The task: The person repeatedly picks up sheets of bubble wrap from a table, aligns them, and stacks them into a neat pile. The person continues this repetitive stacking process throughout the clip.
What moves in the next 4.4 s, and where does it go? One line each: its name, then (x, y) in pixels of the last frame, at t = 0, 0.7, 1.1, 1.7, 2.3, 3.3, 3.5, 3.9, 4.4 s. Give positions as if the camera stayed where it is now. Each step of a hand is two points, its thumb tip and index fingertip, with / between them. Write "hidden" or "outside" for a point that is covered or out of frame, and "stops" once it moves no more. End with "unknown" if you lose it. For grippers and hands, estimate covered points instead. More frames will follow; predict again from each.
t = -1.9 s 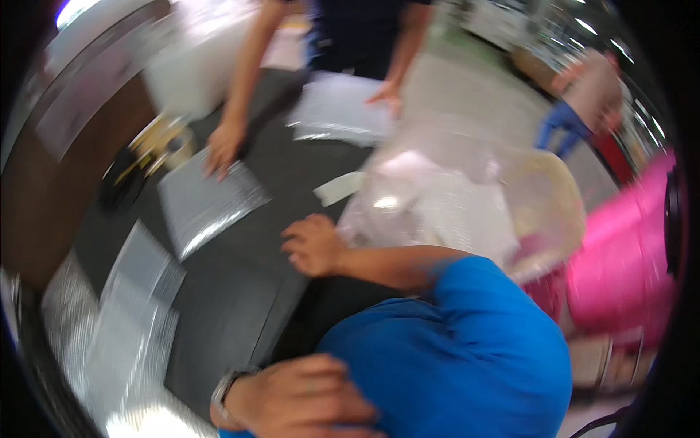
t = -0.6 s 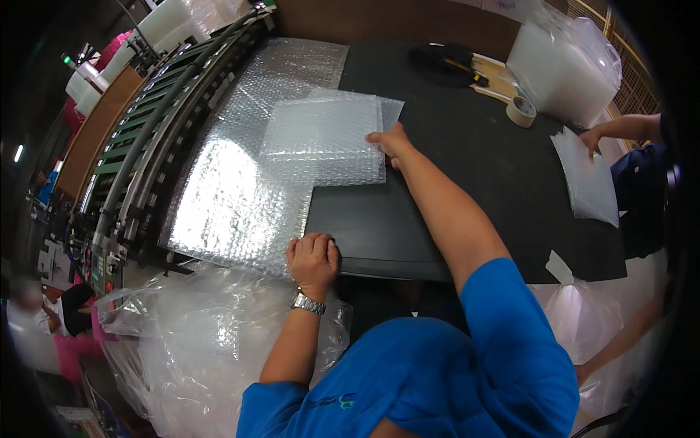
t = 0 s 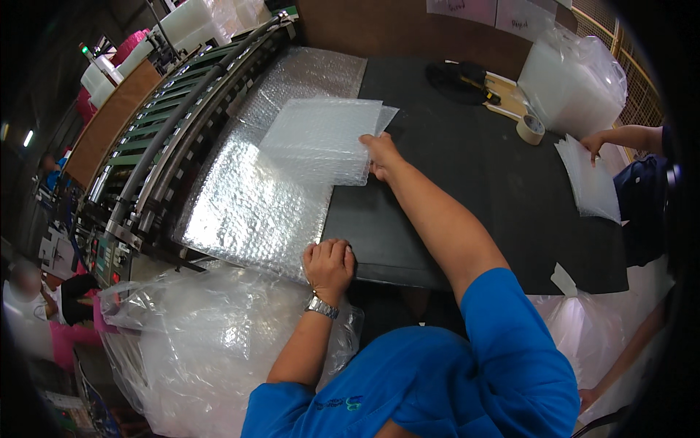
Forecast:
stack of bubble wrap sheets: (323, 140) (293, 121) (298, 126) (439, 92) (477, 207) (462, 187) (462, 185) (414, 157) (484, 219)
left hand: (347, 248)/(345, 244) (348, 248)/(347, 244) (349, 249)/(348, 246) (373, 233)/(285, 194) (409, 205)/(338, 154) (422, 218)/(407, 193) (422, 217)/(406, 190) (363, 182)/(380, 177) (441, 254)/(435, 228)
right hand: (359, 137)/(368, 133) (330, 103)/(346, 116) (327, 125)/(353, 119) (505, 114)/(490, 57) (501, 188)/(478, 136) (549, 187)/(510, 168) (549, 194)/(516, 168) (544, 215)/(524, 206) (555, 267)/(592, 220)

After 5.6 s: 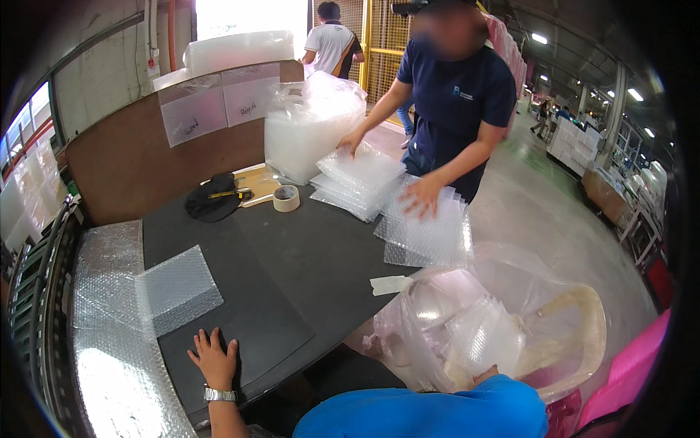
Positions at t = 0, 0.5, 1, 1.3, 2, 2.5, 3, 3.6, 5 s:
stack of bubble wrap sheets: (180, 289) (180, 289) (180, 289) (180, 289) (180, 289) (230, 316) (257, 312) (256, 315) (249, 323)
bubble wrap sheet: hidden hidden (74, 323) (74, 323) (137, 328) (168, 338) (239, 309) hidden hidden
left hand: (234, 345)/(214, 332) (233, 346)/(215, 334) (238, 339)/(221, 329) (233, 340)/(220, 330) (184, 345)/(168, 338) (226, 360)/(204, 347) (251, 339)/(233, 321) (191, 346)/(184, 336) (184, 353)/(169, 347)
right hand: (492, 369)/(504, 373) (495, 257)/(498, 254) unknown

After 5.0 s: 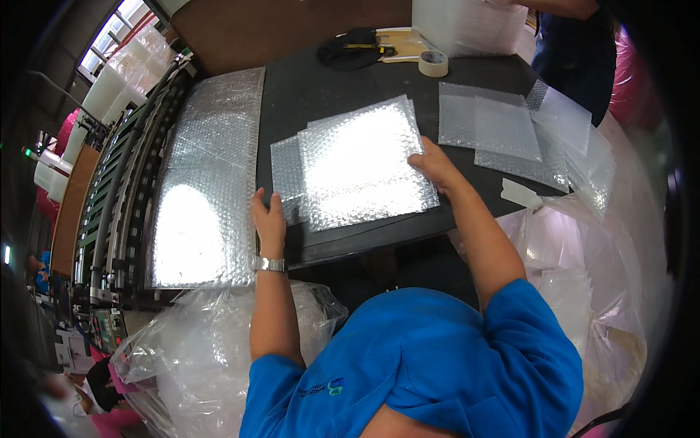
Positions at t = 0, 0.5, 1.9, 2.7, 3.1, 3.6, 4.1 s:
stack of bubble wrap sheets: (359, 164) (338, 140) (343, 148) (343, 149) (353, 146) (350, 148) (348, 153)
bubble wrap sheet: hidden hidden (156, 171) (204, 137) (349, 152) hidden hidden
left hand: (280, 196)/(266, 188) (302, 187)/(283, 165) (191, 213)/(170, 210) (210, 191)/(212, 190) (332, 198)/(328, 184) (194, 198)/(178, 189) (196, 205)/(181, 194)
right hand: (411, 158)/(408, 143) (405, 157)/(410, 119) (389, 144)/(397, 133) (387, 145)/(395, 132) (402, 129)/(400, 130) (397, 140)/(397, 133) (399, 140)/(398, 133)

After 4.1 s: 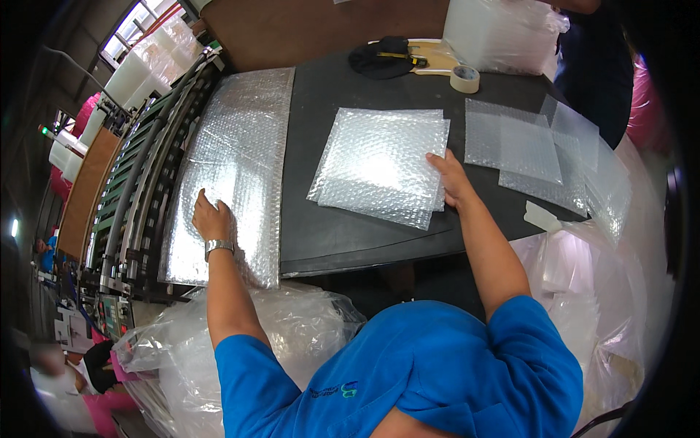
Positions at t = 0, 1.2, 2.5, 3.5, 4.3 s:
stack of bubble wrap sheets: (382, 165) (381, 165) (371, 156) (368, 157) (404, 150)
left hand: (217, 202)/(202, 190) (229, 197)/(223, 180) (308, 186)/(286, 163) (332, 201)/(317, 178) (328, 191)/(312, 167)
right hand: (429, 155)/(428, 148) (429, 154)/(428, 147) (425, 173)/(428, 133) (428, 180)/(432, 144) (476, 173)/(456, 170)

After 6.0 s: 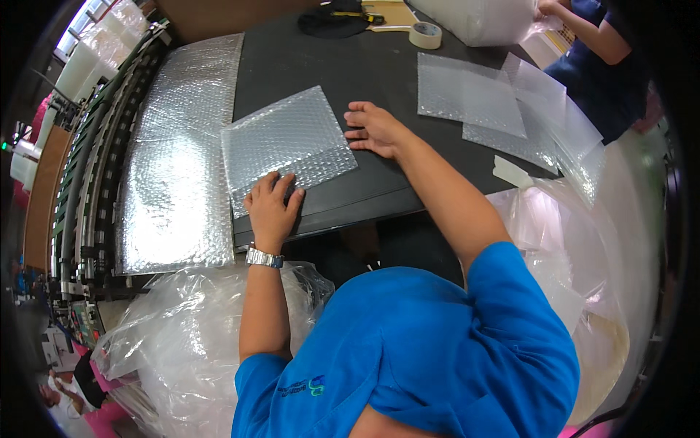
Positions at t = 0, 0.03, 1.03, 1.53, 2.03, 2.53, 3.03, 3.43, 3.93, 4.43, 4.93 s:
stack of bubble wrap sheets: (288, 147) (287, 148) (284, 128) (288, 126) (295, 118) (295, 128) (291, 131) (292, 132) (290, 133) (292, 126) (294, 119)
left hand: (300, 193)/(289, 177) (299, 193)/(289, 177) (190, 174)/(182, 170) (249, 160)/(236, 145) (308, 177)/(298, 156) (164, 186)/(158, 183) (163, 189)/(156, 185) (163, 189)/(153, 182) (179, 179)/(163, 158) (270, 184)/(262, 168) (246, 173)/(231, 158)
right hand: (348, 119)/(352, 110) (336, 117)/(342, 109) (325, 123)/(337, 96) (326, 119)/(336, 95) (325, 121)/(333, 102) (329, 119)/(339, 96) (329, 124)/(339, 95) (332, 122)/(341, 95) (331, 124)/(342, 96) (330, 120)/(340, 94) (364, 137)/(365, 85)

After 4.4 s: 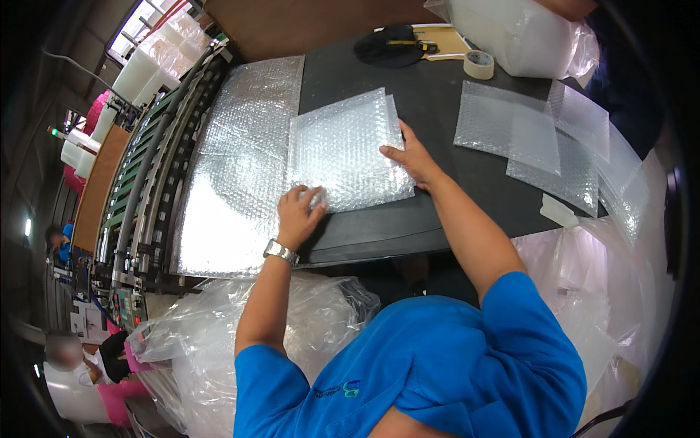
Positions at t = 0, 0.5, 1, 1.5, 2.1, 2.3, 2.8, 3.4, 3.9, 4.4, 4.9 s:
stack of bubble wrap sheets: (348, 153) (347, 150) (359, 161) (353, 157) (354, 159) (393, 173) (583, 350) hidden hidden hidden hidden
bubble wrap sheet: hidden hidden hidden hidden (203, 161) (203, 161) (203, 161) (203, 161) (329, 134) stops
left hand: (324, 206)/(318, 190) (301, 196)/(288, 179) (314, 201)/(301, 186) (312, 205)/(303, 189) (313, 210)/(305, 194) (341, 217)/(331, 195) (316, 208)/(317, 200) (333, 179)/(317, 163) (342, 180)/(327, 167) (223, 201)/(213, 197) (232, 198)/(218, 191)
right hand: (383, 150)/(394, 123) (411, 173)/(414, 120) (425, 148)/(422, 137) (456, 104)/(445, 118) (444, 52)/(433, 60) (438, 167)/(454, 126) (593, 374)/(595, 375) (587, 188)/(592, 173) (374, 135)/(381, 125) (379, 142)/(391, 120) (382, 142)/(391, 117)

